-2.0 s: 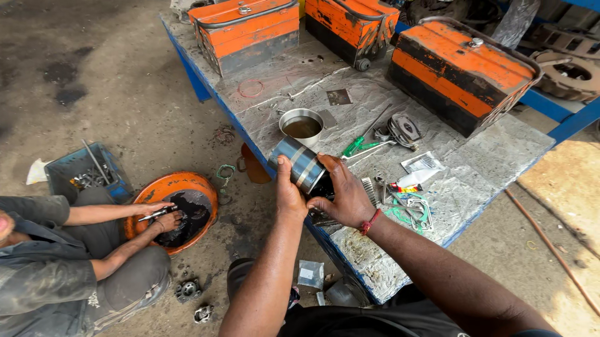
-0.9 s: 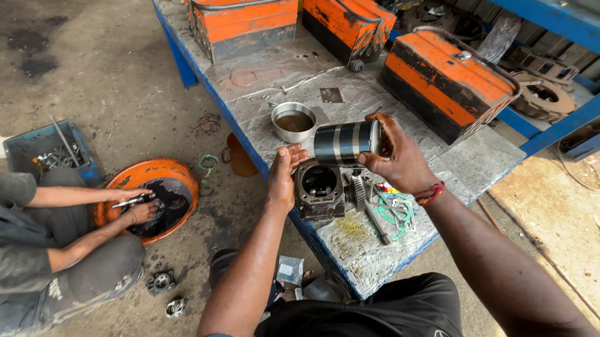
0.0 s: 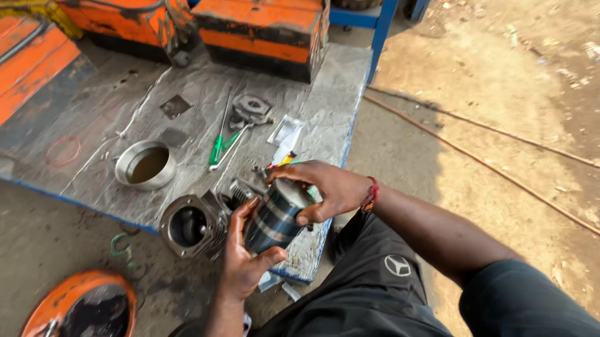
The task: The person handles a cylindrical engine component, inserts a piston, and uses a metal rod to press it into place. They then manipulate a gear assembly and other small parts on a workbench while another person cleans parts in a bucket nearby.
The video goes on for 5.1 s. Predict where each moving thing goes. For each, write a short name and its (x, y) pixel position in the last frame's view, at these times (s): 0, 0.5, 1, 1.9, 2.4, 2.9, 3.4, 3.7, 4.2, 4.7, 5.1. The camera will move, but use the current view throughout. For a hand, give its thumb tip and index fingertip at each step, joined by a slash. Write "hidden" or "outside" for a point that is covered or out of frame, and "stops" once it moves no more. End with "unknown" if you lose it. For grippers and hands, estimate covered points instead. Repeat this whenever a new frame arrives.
dark striped cylinder sleeve: (278, 215) (286, 245) (282, 246) (274, 229) (274, 229) (274, 234) (285, 230) (283, 225) (284, 232) (277, 242) (282, 248)
piston with silver connecting rod: hidden hidden hidden (274, 225) (274, 225) (276, 236) (290, 230) (291, 230) (292, 231) (279, 240) (284, 244)
L-shaped metal hex key: hidden hidden hidden hidden hidden (309, 216) (298, 222) (298, 224) (295, 221) (286, 220) (291, 224)
left hand: (285, 253)/(256, 199) (290, 261)/(277, 225) (259, 240)/(279, 223) (270, 264)/(255, 250) (289, 244)/(270, 207) (292, 250)/(266, 217) (295, 240)/(284, 226) (300, 234)/(284, 227) (304, 243)/(287, 221) (295, 263)/(274, 214) (303, 273)/(273, 221)
right hand: (304, 224)/(273, 179) (289, 237)/(269, 211) (301, 223)/(287, 208) (304, 232)/(302, 226) (276, 183)/(277, 176) (321, 209)/(318, 205) (308, 221)/(311, 214) (306, 233)/(309, 221) (310, 226)/(300, 215) (294, 219)/(285, 213) (296, 220)/(296, 215)

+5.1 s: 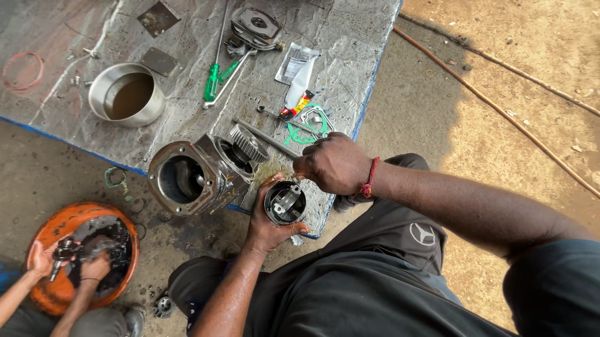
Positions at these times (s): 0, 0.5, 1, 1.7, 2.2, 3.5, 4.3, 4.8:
dark striped cylinder sleeve: (285, 203) (287, 198) (291, 195) (289, 197) (287, 197) (298, 199) (292, 195) (295, 193)
piston with silver connecting rod: (287, 199) (290, 196) (295, 190) (293, 189) (291, 191) (302, 195) (298, 192) hidden
L-shaped metal hex key: (297, 180) (297, 174) (302, 171) (301, 173) (297, 174) hidden (272, 158) hidden
left hand: (308, 231)/(276, 174) (308, 214)/(279, 173) (308, 211)/(280, 173) (306, 218)/(278, 180) (303, 219)/(276, 179) (308, 227)/(292, 183) (303, 222)/(286, 179) (305, 216)/(289, 179)
right hand: (303, 176)/(304, 171) (306, 173)/(304, 170) (308, 171)/(305, 168) (305, 169)/(301, 164) (300, 172)/(295, 167) (295, 174)/(268, 155) (287, 166)/(274, 153) (297, 189)/(287, 188)

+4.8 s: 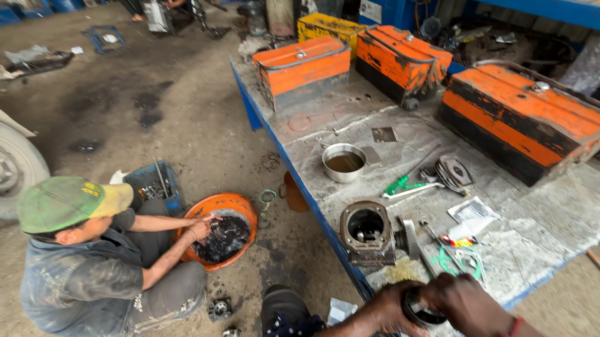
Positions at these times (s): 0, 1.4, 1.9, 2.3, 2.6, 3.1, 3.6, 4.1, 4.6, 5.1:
dark striped cylinder sleeve: (422, 306) hidden (421, 314) (427, 300) (449, 304) stops
piston with silver connecting rod: hidden hidden (423, 314) (429, 308) (442, 308) (427, 321) (421, 313) (416, 305) (414, 295) (412, 296)
L-shaped metal hex key: hidden hidden hidden (453, 287) (454, 296) (464, 285) (452, 265) (458, 277) (454, 274) (446, 280)
right hand: (433, 303)/(422, 295) (435, 293)/(424, 285) (465, 323)/(438, 296) (471, 295)/(460, 288) (451, 306)/(444, 289) (454, 290)/(445, 286) (460, 275)/(465, 274) (480, 292)/(473, 285) (472, 285)/(456, 268) (466, 284)/(442, 274)

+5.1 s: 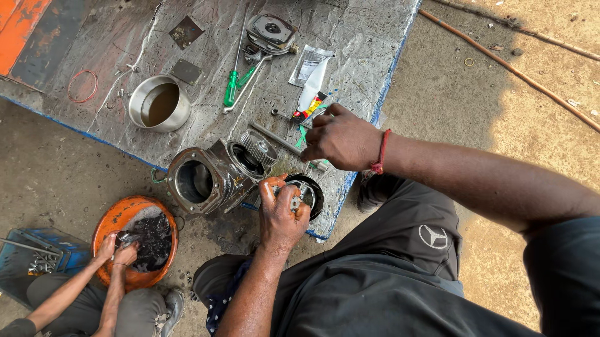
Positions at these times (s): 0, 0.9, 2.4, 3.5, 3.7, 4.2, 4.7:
piston with silver connecting rod: (292, 197) (300, 182) (294, 173) (305, 178) (307, 180) (312, 176) (310, 169)
L-shaped metal hex key: (307, 163) hidden hidden (300, 147) (321, 130) (323, 160) (325, 194)
left hand: (297, 204)/(296, 192) (304, 188)/(296, 177) (303, 178)/(283, 164) (306, 184)/(302, 171) (306, 184)/(303, 172) (311, 182)/(306, 169) (315, 179)/(305, 167)
right hand: (324, 153)/(302, 159) (336, 177)/(328, 157) (310, 177)/(301, 164) (302, 145)/(293, 137) (325, 127)/(325, 131) (343, 184)/(344, 163) (325, 203)/(333, 201)

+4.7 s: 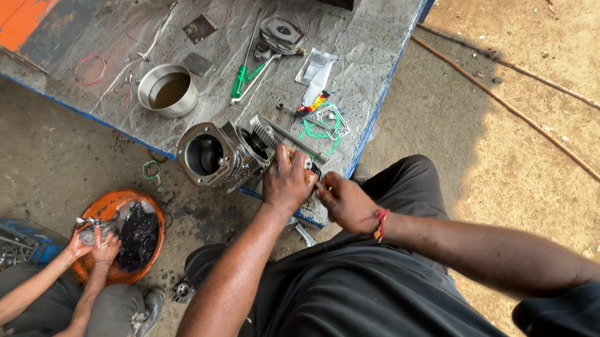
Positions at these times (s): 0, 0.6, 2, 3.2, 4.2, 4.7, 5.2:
piston with silver connecting rod: (307, 164) (311, 165) (313, 162) (315, 169) (313, 168) (314, 169) (319, 172)
L-shaped metal hex key: (319, 186) (322, 179) (324, 193) (332, 187) (328, 176) (331, 189) (322, 200)
left hand: (310, 174)/(302, 160) (311, 175)/(307, 160) (313, 169)/(309, 155) (313, 174)/(311, 161) (311, 175)/(307, 164) (311, 174)/(309, 163) (314, 175)/(316, 162)
right hand: (318, 194)/(326, 194) (330, 178)/(323, 176) (330, 200)/(326, 206) (344, 188)/(347, 182) (338, 174)/(338, 171) (340, 193)/(345, 189) (328, 203)/(323, 208)

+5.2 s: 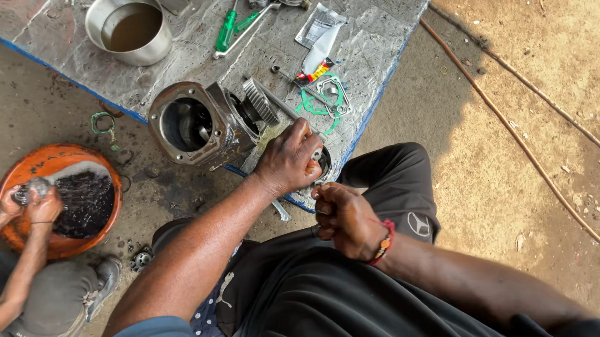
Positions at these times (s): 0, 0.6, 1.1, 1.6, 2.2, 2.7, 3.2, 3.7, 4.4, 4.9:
piston with silver connecting rod: (315, 154) (314, 150) (293, 141) (290, 151) (311, 144) (311, 145) (309, 149) (306, 150) (312, 150) (300, 138)
L-shaped metal hex key: (317, 187) (340, 177) (350, 143) (334, 144) (339, 156) (329, 150) (337, 159) (336, 158) (337, 164) (368, 113)
left hand: (308, 158)/(313, 143) (307, 156)/(313, 140) (306, 155)/(284, 115) (310, 160)/(296, 132) (321, 156)/(316, 144) (322, 159)/(322, 141) (323, 156)/(317, 145) (322, 154)/(316, 147) (327, 153)/(321, 145) (314, 145)/(311, 135)
right hand: (323, 191)/(318, 198) (341, 189)/(341, 189) (338, 166)/(349, 157) (321, 161)/(322, 145) (350, 156)/(350, 156) (344, 154)/(336, 154) (349, 153)/(350, 146) (353, 159)/(347, 150) (350, 161)/(343, 155) (365, 106)/(354, 104)

